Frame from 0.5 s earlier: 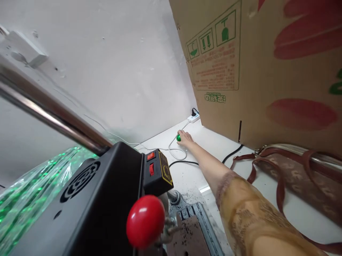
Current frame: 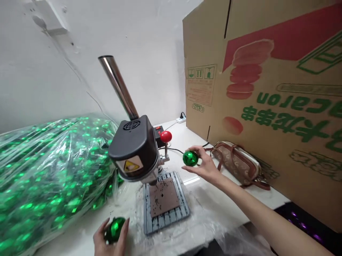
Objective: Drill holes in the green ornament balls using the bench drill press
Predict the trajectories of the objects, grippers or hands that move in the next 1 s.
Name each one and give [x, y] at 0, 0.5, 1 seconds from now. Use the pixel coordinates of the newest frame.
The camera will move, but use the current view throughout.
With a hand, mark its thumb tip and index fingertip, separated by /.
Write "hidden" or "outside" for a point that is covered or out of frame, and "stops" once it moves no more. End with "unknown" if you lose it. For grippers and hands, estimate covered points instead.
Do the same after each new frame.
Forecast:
green faceted ornament ball: [190, 158] [216, 236] outside
right hand: [183, 166]/[188, 149] [205, 255]/[219, 216] outside/[202, 250]

